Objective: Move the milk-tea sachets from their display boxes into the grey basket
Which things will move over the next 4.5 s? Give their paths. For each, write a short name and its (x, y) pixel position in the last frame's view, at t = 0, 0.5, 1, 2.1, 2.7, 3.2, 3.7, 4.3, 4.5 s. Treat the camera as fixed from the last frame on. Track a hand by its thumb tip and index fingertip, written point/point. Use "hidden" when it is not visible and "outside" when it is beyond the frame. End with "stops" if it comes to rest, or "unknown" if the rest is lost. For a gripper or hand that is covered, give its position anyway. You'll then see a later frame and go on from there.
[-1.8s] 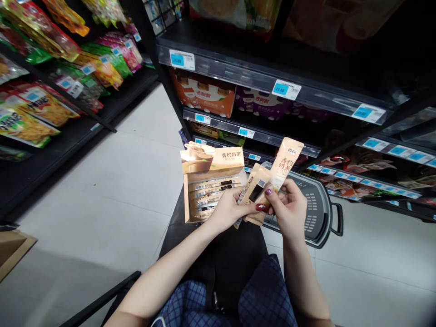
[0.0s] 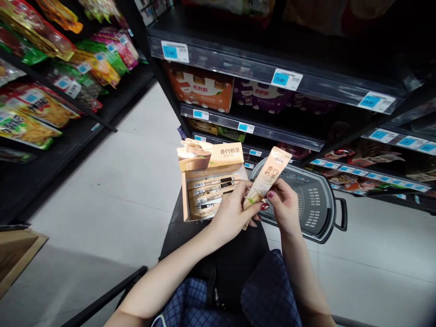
beige milk-tea sachet: (266, 180) (272, 185) (287, 192) (283, 172) (276, 210) hidden hidden hidden hidden
beige milk-tea sachet: hidden hidden hidden hidden hidden (227, 176) (251, 209) (280, 189) (247, 194)
left hand: (264, 204)/(257, 191) (276, 213)/(269, 208) (275, 227)/(271, 220) (245, 197)/(248, 200) (223, 201)/(226, 196) (229, 184)/(227, 179) (266, 200)/(271, 201) (242, 190)/(243, 188) (243, 180)/(245, 176)
right hand: (266, 190)/(262, 186) (279, 179)/(271, 185) (283, 179)/(281, 182) (281, 181)/(276, 181) (273, 207)/(274, 210) (272, 190)/(271, 195) (261, 179)/(256, 178) (306, 196)/(310, 192) (264, 220)/(267, 210)

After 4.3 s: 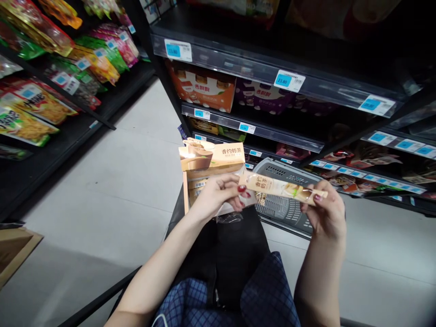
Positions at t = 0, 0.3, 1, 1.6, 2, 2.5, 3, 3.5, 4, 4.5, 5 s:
beige milk-tea sachet: (283, 190) (249, 194) (253, 194) (254, 195) (280, 196) hidden hidden hidden hidden hidden hidden
beige milk-tea sachet: hidden hidden hidden hidden hidden hidden (226, 184) (254, 188) (271, 198) (290, 186) (310, 184)
left hand: (245, 191)/(246, 188) (246, 180)/(247, 177) (261, 195)/(256, 195) (260, 196)/(262, 195) (214, 188)/(215, 185) (216, 192)/(217, 189) (216, 193)/(219, 190) (251, 203)/(249, 205) (273, 208)/(278, 212) (280, 223)/(273, 216) (281, 226)/(282, 217)
right hand: (308, 197)/(312, 193) (266, 221)/(269, 211) (263, 213)/(238, 223) (261, 220)/(245, 227) (277, 202)/(281, 208) unknown

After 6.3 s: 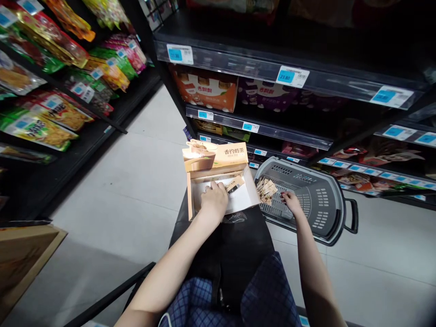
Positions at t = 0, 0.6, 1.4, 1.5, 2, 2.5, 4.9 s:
beige milk-tea sachet: (232, 186) (268, 189) (277, 199) (277, 199) (279, 198) (282, 190) hidden
left hand: (219, 192)/(218, 191) (263, 209)/(260, 204) (279, 219)/(281, 230) (280, 220)/(283, 228) (282, 228)/(290, 226) (282, 227)/(282, 225) (213, 191)/(216, 189)
right hand: (281, 191)/(280, 195) (271, 184)/(265, 179) (291, 193)/(268, 180) (291, 192)/(266, 180) (290, 184)/(266, 178) (286, 182)/(273, 176) (279, 194)/(279, 197)

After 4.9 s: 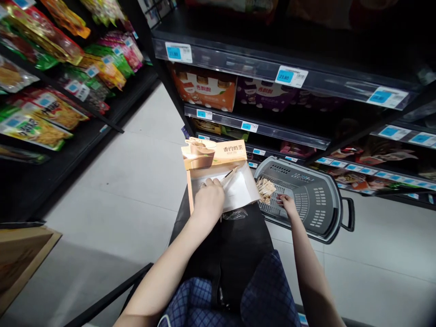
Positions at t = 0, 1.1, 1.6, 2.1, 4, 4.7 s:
beige milk-tea sachet: (228, 179) (285, 203) (291, 198) hidden hidden hidden
left hand: (213, 190)/(215, 188) (288, 230)/(284, 227) (276, 230)/(267, 219) (201, 192)/(193, 189) (198, 190)/(190, 180) (201, 188)/(192, 179)
right hand: (278, 193)/(278, 196) (283, 191)/(276, 188) (286, 183)/(284, 190) unknown

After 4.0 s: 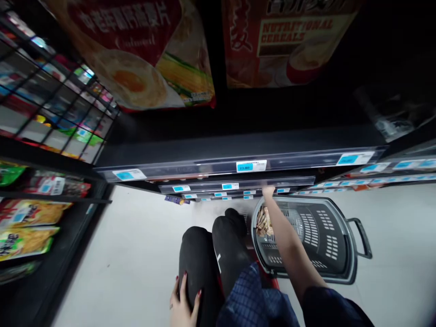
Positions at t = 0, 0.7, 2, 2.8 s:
pink milk-tea display box: hidden hidden (290, 196) outside
left hand: (195, 290)/(185, 275) (197, 289)/(186, 274) (198, 289)/(186, 273) (194, 314)/(197, 279)
right hand: (260, 184)/(263, 185) (272, 184)/(274, 185) (273, 199)/(275, 201) outside

